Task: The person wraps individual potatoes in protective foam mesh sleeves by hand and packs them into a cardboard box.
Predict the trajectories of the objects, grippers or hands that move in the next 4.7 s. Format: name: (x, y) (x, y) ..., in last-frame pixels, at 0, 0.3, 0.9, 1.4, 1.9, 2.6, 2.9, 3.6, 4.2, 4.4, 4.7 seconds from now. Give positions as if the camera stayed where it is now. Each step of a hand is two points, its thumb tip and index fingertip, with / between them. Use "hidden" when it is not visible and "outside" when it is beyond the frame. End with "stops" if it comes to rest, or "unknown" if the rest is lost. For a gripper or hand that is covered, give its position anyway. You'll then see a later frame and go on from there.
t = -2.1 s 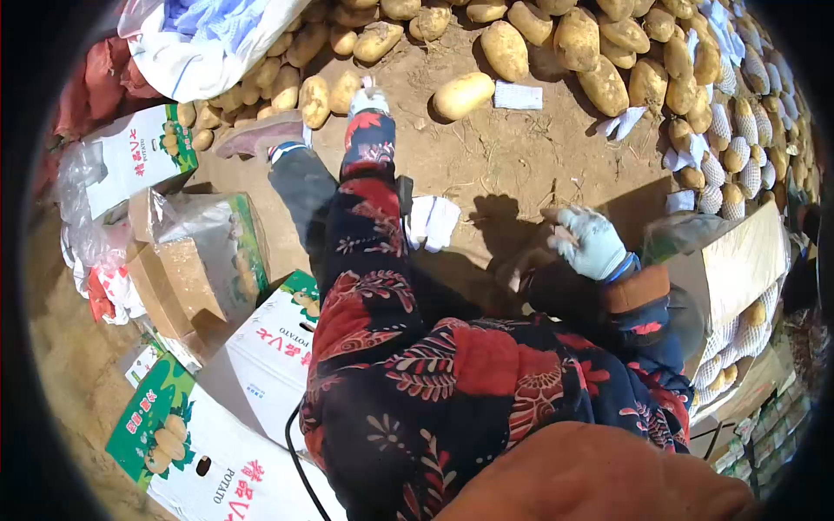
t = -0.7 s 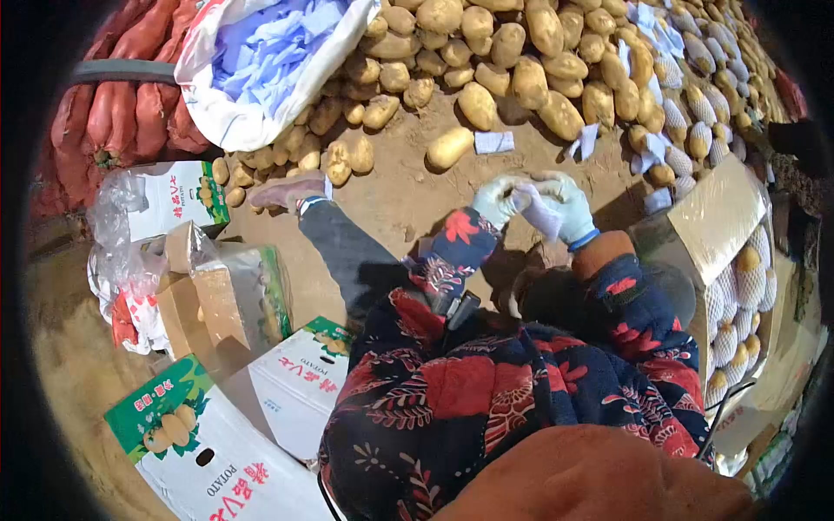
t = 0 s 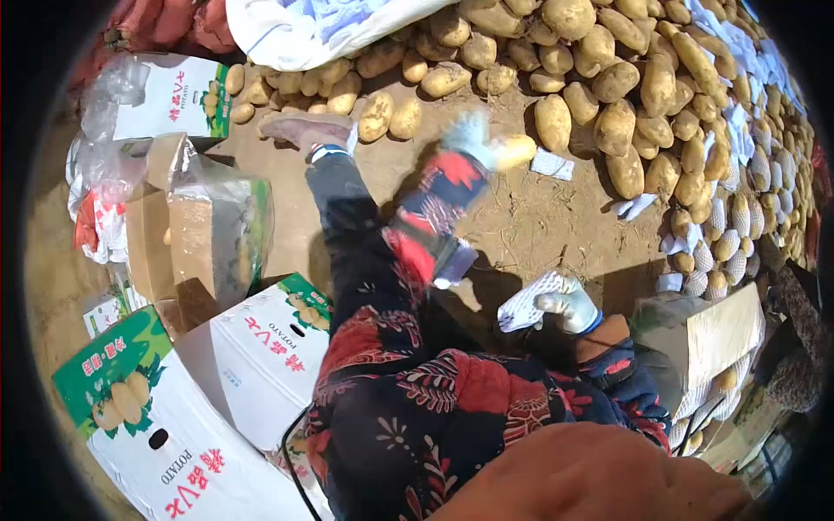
yellow potato: (405, 117) (409, 110) (604, 292) (699, 449) hidden hidden hidden hidden hidden hidden hidden
white foam mesh sleeve: (529, 302) (534, 282) (623, 273) (698, 446) hidden hidden hidden hidden hidden hidden hidden
white foam mesh sleeve: hidden hidden hidden hidden (467, 260) (492, 252) (559, 288) (573, 306) (560, 339) (565, 329) (569, 288)
white foam mesh sleeve: hidden hidden hidden hidden hidden (483, 241) (530, 285) (498, 300) stops
left hand: (496, 133)/(478, 104) (430, 127)/(410, 105) (624, 277)/(624, 269) (654, 379)/(655, 361) (458, 216)/(453, 207) (501, 258)/(490, 248) (553, 288)/(540, 281) (566, 268)/(572, 250) (585, 244)/(582, 238) (498, 128)/(483, 109) (456, 89)/(438, 64)
right hand: (543, 297)/(528, 300) (546, 277)/(539, 276) (636, 318)/(620, 281) (682, 450)/(713, 442) (704, 384)/(723, 370) (586, 289)/(585, 265) (577, 301)/(582, 279) (590, 299)/(585, 280) (573, 331)/(557, 323) (580, 329)/(567, 332) (586, 296)/(572, 288)

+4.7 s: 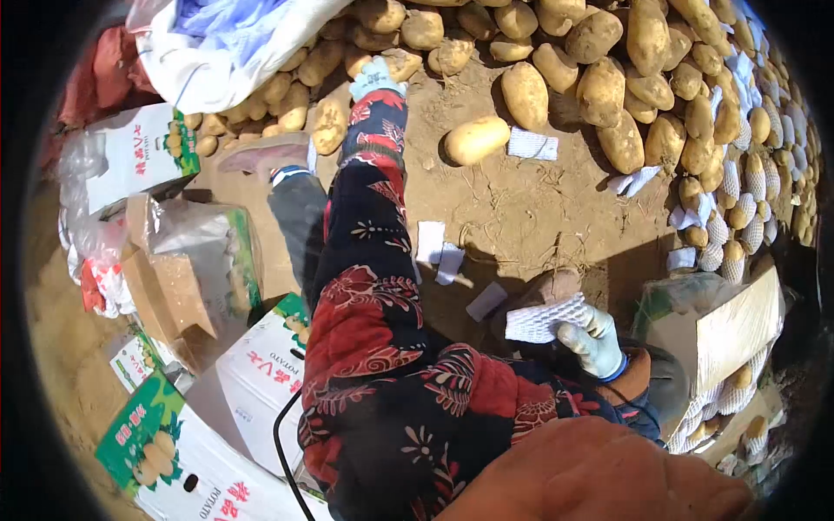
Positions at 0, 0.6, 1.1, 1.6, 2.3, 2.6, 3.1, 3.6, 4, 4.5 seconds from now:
oblong yellow potato: (397, 65) (590, 230) (631, 349) (722, 389) hidden hidden hidden hidden hidden hidden
white foam mesh sleeve: (545, 319) (635, 273) (654, 346) (722, 393) hidden hidden hidden hidden hidden hidden
white foam mesh sleeve: (486, 301) (486, 301) (486, 301) (486, 301) (486, 301) (492, 296) (517, 268) (519, 338) (529, 311) (508, 337)
left hand: (405, 79)/(378, 55) (543, 219)/(545, 198) (609, 342)/(606, 308) (593, 339)/(596, 322) (463, 266)/(466, 254) (486, 303)/(475, 277) (509, 282)/(500, 267) (526, 352)/(543, 303) (523, 290)/(539, 279) (515, 250)/(519, 244)
right hand: (565, 328)/(550, 316) (604, 288)/(626, 241) (636, 412)/(672, 352) (713, 408)/(738, 401) (747, 376)/(757, 368) (678, 360)/(700, 344) (555, 306)/(561, 276) (538, 340)/(516, 317) (544, 320)/(522, 303) (518, 343)/(492, 319)

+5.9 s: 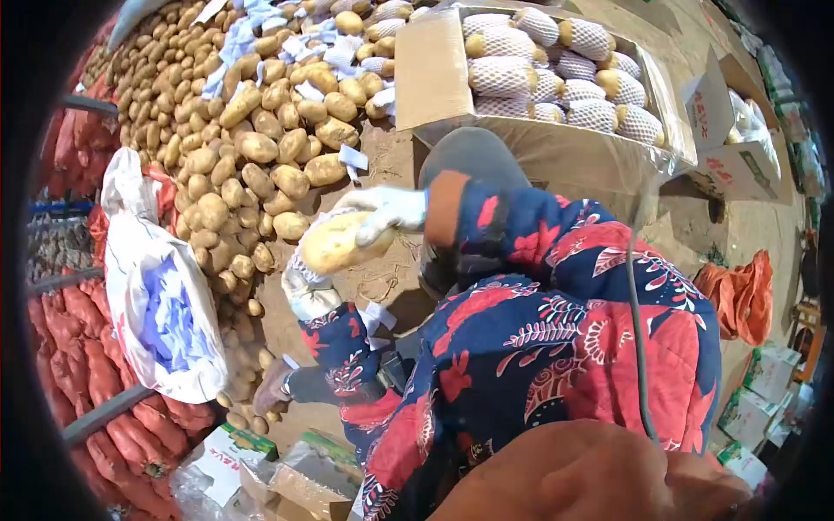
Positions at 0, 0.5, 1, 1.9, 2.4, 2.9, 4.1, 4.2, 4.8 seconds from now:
blotchy yellow potato: (345, 241) (585, 48) hidden hidden hidden hidden hidden hidden (578, 62)
large yellow potato: (291, 225) (291, 225) (291, 225) (291, 225) (291, 225) (291, 225) (300, 231) (321, 229) (319, 238)
white foam mesh sleeve: (313, 247) (588, 48) hidden hidden hidden hidden hidden hidden (574, 62)
white foam mesh sleeve: hidden hidden (339, 393) (315, 367) (311, 351) (284, 348) (257, 241) (258, 243) (337, 233)
left hand: (288, 259)/(295, 235) (389, 238)/(391, 234) (388, 329)/(380, 318) (328, 348)/(328, 352) (337, 313)/(343, 299) (328, 303)/(329, 290) (287, 240)/(291, 223) (299, 241)/(302, 225) (347, 272)/(344, 266)
right hand: (359, 240)/(331, 213) (604, 65)/(599, 25) (421, 130)/(396, 115) (361, 279)/(353, 276) (346, 288)/(342, 283) (332, 300)/(327, 300) (320, 219)/(324, 199) (316, 222)/(319, 204) (321, 251)/(316, 208)

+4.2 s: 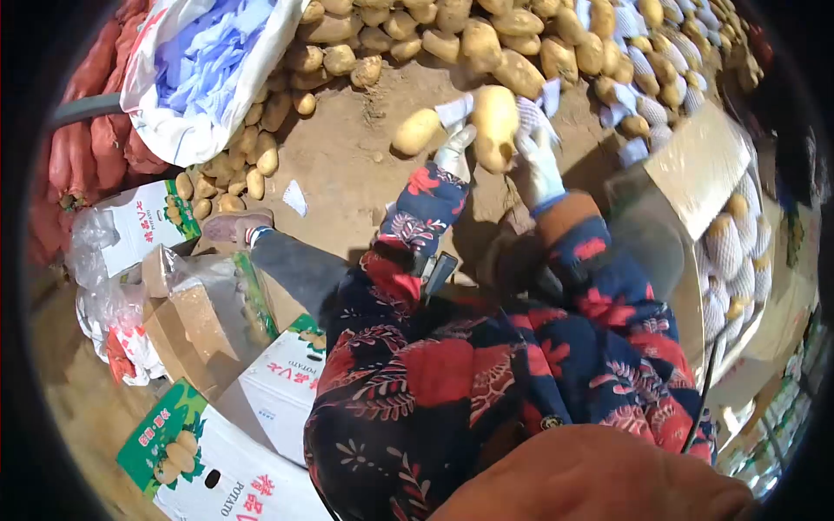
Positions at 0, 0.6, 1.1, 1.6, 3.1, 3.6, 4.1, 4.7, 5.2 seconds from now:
large yellow potato: (495, 128) (535, 165) (735, 271) hidden hidden hidden hidden hidden (729, 270)
smooth pale yellow potato: (416, 132) (416, 132) (416, 132) (416, 132) (416, 132) (418, 124) (490, 158) (485, 167) (558, 207)
white foam mesh sleeve: (532, 121) (587, 209) (744, 298) hidden hidden hidden hidden hidden (731, 276)
white foam mesh sleeve: hidden hidden hidden (409, 216) (461, 197) (464, 242) (514, 140) (476, 164) (540, 193)
left hand: (463, 113)/(476, 100) (531, 229)/(531, 218) (487, 226)/(487, 221) (413, 216)/(407, 213) (464, 189)/(475, 174) (428, 142)/(408, 111) (453, 153)/(461, 154) (459, 196)/(441, 180) (539, 209)/(529, 157)
right hand: (521, 130)/(525, 112) (530, 183)/(554, 133) (730, 276)/(756, 265) (684, 210)/(692, 180) (495, 199)/(484, 188) (470, 244)/(459, 242) (491, 167)/(489, 134) (489, 182)/(492, 139) (576, 230)/(567, 193)

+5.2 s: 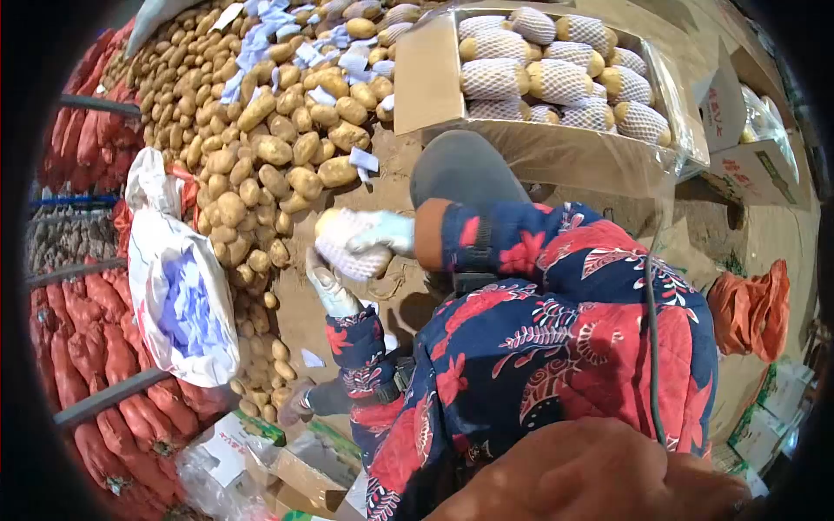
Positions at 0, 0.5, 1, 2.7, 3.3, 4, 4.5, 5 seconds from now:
smooth pale yellow potato: (351, 242) (661, 71) hidden hidden hidden hidden hidden hidden
large long potato: (349, 137) (349, 137) (349, 137) (349, 137) (349, 137) (374, 150) (363, 182) (323, 219)
white foam mesh sleeve: (351, 244) (666, 73) hidden hidden hidden hidden hidden hidden
white foam mesh sleeve: hidden hidden (365, 337) (306, 302) (332, 219) (345, 212) (308, 139) hidden
white foam mesh sleeve: hidden hidden hidden (316, 204) (353, 163) hidden hidden hidden
left hand: (318, 263)/(320, 237) (347, 276)/(360, 272) (355, 320)/(351, 326) (326, 263)/(347, 256) (356, 160)/(344, 158) (381, 161)/(354, 143) (351, 178)/(362, 167) (288, 236)/(306, 202)
right hand: (354, 245)/(340, 233) (656, 94)/(659, 49) (379, 125)/(359, 110) (314, 289)/(309, 290) (326, 215)/(320, 220) (343, 196)/(326, 194) (336, 153)/(327, 136) (315, 201)/(309, 196)

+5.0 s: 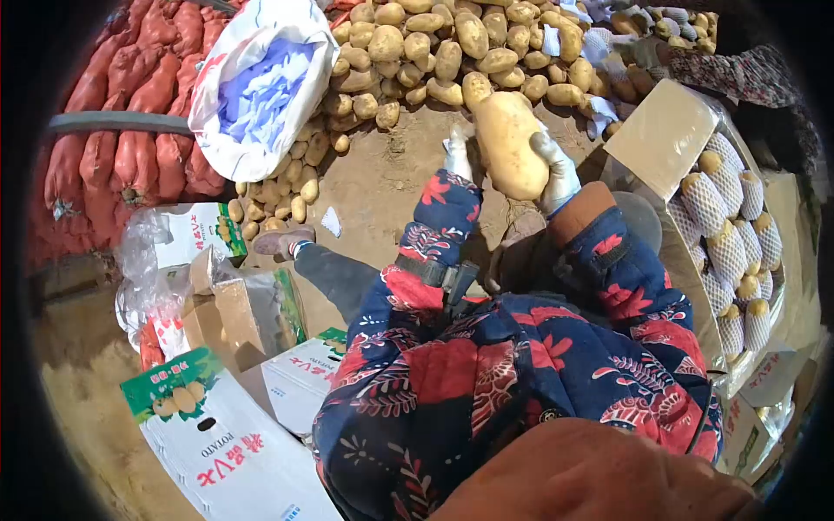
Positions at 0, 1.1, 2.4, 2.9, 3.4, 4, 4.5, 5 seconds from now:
large long potato: (511, 143) (529, 162) hidden hidden hidden hidden hidden hidden
dusty oblong potato: (448, 60) (448, 60) (448, 60) (448, 60) (448, 60) (448, 60) (472, 30) (526, 99)
white foam mesh sleeve: hidden hidden (509, 160) (501, 161) (477, 172) (470, 186) (504, 133) (557, 92)
left hand: (457, 121)/(498, 111) (499, 161)/(500, 133) (501, 186)/(492, 170) (498, 166)/(493, 156) (463, 170)/(458, 156) (495, 115)/(498, 111) (489, 38)/(453, 16) (515, 93)/(501, 87)
right hand: (534, 131)/(517, 114) (544, 174)/(542, 128) (544, 115)/(541, 83) (506, 132)/(504, 121) (491, 163)/(490, 153) (477, 176)/(469, 176) (508, 148)/(503, 150) (530, 102)/(550, 77)

